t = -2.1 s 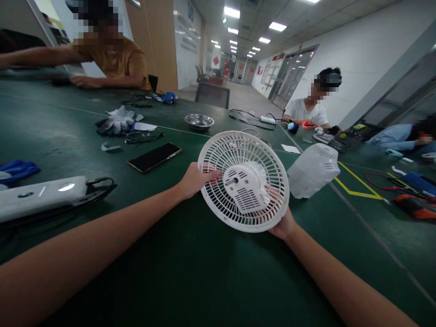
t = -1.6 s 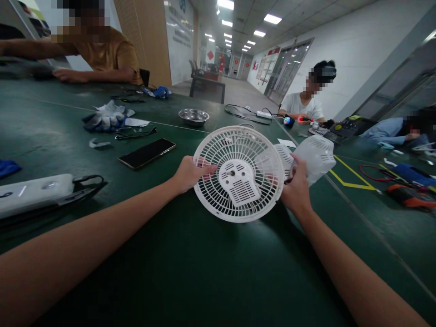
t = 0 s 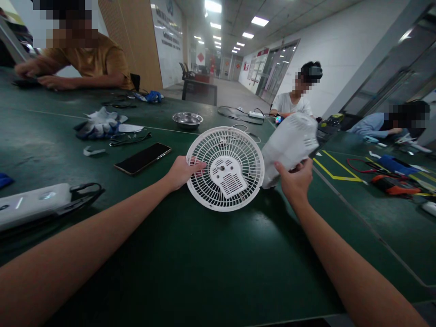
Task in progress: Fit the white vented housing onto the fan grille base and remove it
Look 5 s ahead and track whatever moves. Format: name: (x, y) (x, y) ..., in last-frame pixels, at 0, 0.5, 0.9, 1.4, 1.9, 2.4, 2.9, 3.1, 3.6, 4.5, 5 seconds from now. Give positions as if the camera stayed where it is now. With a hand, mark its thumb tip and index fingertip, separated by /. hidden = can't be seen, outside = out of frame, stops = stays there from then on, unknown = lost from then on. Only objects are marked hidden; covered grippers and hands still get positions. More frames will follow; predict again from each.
round white fan grille with motor: (225, 169) (226, 170) (225, 169) (226, 169) (226, 169) (226, 169) (227, 169) (227, 169) (233, 170) (215, 190) (216, 191)
small white vented dome housing: hidden hidden hidden hidden hidden (263, 166) (257, 170) (252, 164) stops
large white plastic fan body: (290, 147) (303, 148) (302, 152) (303, 153) (301, 157) (299, 160) stops
left hand: (206, 166)/(204, 165) (207, 165)/(204, 165) (206, 165)/(204, 165) (206, 165)/(204, 165) (206, 165)/(204, 165) (206, 165)/(205, 165) (206, 165)/(204, 166) (206, 165)/(204, 165) (204, 156)/(208, 161) (202, 162)/(209, 165) (204, 163)/(209, 166)
right hand: (275, 162)/(295, 155) (293, 161)/(314, 154) (298, 161)/(322, 152) (307, 159)/(322, 148) unknown

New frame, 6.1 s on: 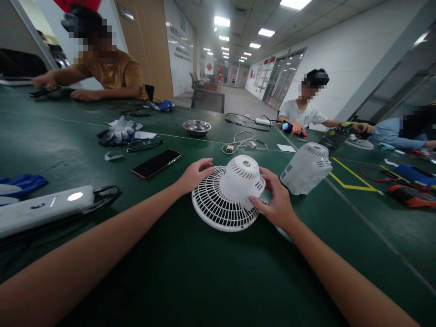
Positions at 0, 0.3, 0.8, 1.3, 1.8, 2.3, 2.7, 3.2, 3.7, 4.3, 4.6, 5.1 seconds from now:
round white fan grille with motor: (225, 199) (227, 202) (227, 205) (227, 203) (227, 195) (226, 197) (227, 197) (226, 196) (229, 187) (228, 192) (231, 190) (234, 186)
left hand: (214, 168)/(216, 161) (230, 194)/(232, 172) (233, 202)/(233, 175) (233, 201)/(233, 173) (234, 197)/(232, 170) (234, 197)/(232, 169) (232, 198)/(232, 169) (231, 196)/(233, 171) (232, 202)/(231, 153) (236, 205)/(236, 160) (231, 213)/(236, 160) (230, 183)/(226, 156)
right hand: (250, 197)/(258, 169) (249, 199)/(258, 169) (248, 202)/(255, 170) (249, 202)/(255, 169) (248, 199)/(254, 166) (248, 199)/(254, 167) (247, 198)/(253, 168) (248, 198)/(254, 167) (242, 201)/(253, 170) (246, 206)/(249, 169) (246, 206)/(248, 168) (249, 201)/(256, 164)

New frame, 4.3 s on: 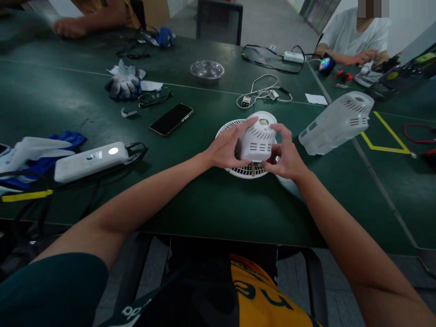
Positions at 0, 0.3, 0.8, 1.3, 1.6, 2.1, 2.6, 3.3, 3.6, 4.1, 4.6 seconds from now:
round white fan grille with motor: (244, 152) (247, 150) (250, 146) (247, 140) (248, 138) (254, 136) (257, 137) (240, 128) stops
small white vented dome housing: (258, 137) (257, 139) (260, 134) (262, 127) (267, 125) (274, 131) (297, 127) (293, 136) (293, 136) hidden hidden
large white plastic fan body: (337, 124) (337, 124) (337, 124) (337, 124) (337, 124) (337, 124) (337, 124) (340, 127) (359, 116) (320, 117) (347, 120)
left hand: (251, 164)/(255, 118) (246, 170)/(255, 118) (247, 143)/(244, 113) (224, 116)/(224, 115) (224, 114)/(224, 112) (236, 122)/(235, 123) (234, 124)/(233, 128) (222, 120)/(221, 123) stops
right hand: (260, 165)/(268, 128) (261, 165)/(267, 127) (264, 160)/(278, 123) (260, 152)/(284, 117) (263, 146)/(293, 114) (283, 136)/(271, 134) (287, 137)/(312, 115) (326, 138)/(366, 127) (334, 130)/(365, 129) (310, 131)/(341, 123) (330, 135)/(368, 127)

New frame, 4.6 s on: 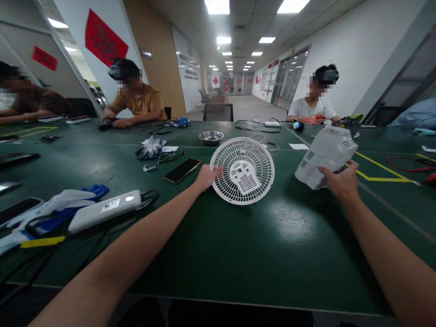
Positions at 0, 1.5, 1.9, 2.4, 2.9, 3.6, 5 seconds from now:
round white fan grille with motor: (242, 171) (243, 171) (242, 172) (242, 170) (242, 171) (248, 182) (241, 191)
small white vented dome housing: hidden hidden (282, 165) (280, 171) (279, 167) (279, 167) (276, 173)
large white plastic fan body: (326, 157) hidden (324, 166) stops

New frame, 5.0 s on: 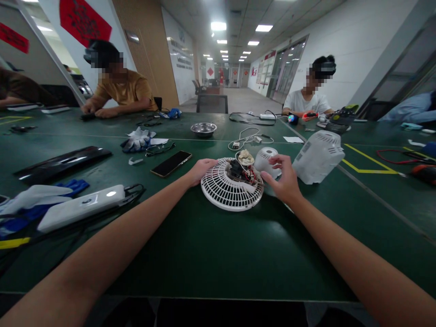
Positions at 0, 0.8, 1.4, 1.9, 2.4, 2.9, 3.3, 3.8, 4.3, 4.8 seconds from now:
small white vented dome housing: (268, 163) (265, 155) (245, 160) (243, 166) stops
left hand: (219, 162)/(220, 163) (217, 162)/(218, 161) (217, 162)/(218, 161) (217, 162)/(219, 161) (217, 161)/(219, 161) (217, 162)/(220, 158) (233, 182)/(235, 167) (235, 183)/(235, 168) (236, 180)/(234, 166) (236, 177)/(234, 168)
right hand: (262, 172)/(270, 160) (281, 157)/(270, 158) (252, 177)/(262, 153) (252, 180)/(258, 157) (254, 181)/(260, 157) (251, 183)/(258, 156) (251, 185)/(257, 157) (250, 183)/(254, 156) stops

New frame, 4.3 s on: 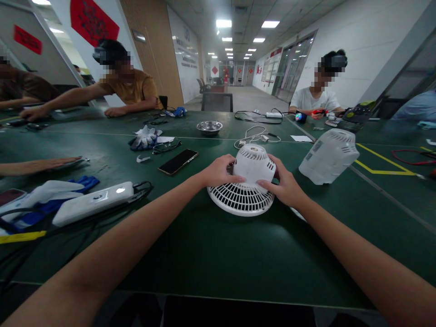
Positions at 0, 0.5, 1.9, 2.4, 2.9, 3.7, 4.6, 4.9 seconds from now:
round white fan grille with motor: (240, 190) (241, 190) (249, 189) (248, 187) (248, 181) (245, 164) (250, 168) (251, 167)
small white vented dome housing: (254, 165) (253, 165) (254, 169) (253, 167) (258, 162) (263, 168) (287, 160) (294, 158)
left hand: (244, 180)/(242, 165) (245, 176)/(242, 167) (247, 191)/(251, 149) (245, 193)/(249, 150) (245, 171)/(241, 148) (231, 160)/(230, 161) (234, 166)/(230, 167) (235, 167)/(231, 167)
right hand: (258, 182)/(264, 154) (258, 181)/(262, 153) (261, 189)/(263, 152) (262, 192)/(261, 155) (261, 183)/(270, 148) (271, 168)/(257, 170) unknown

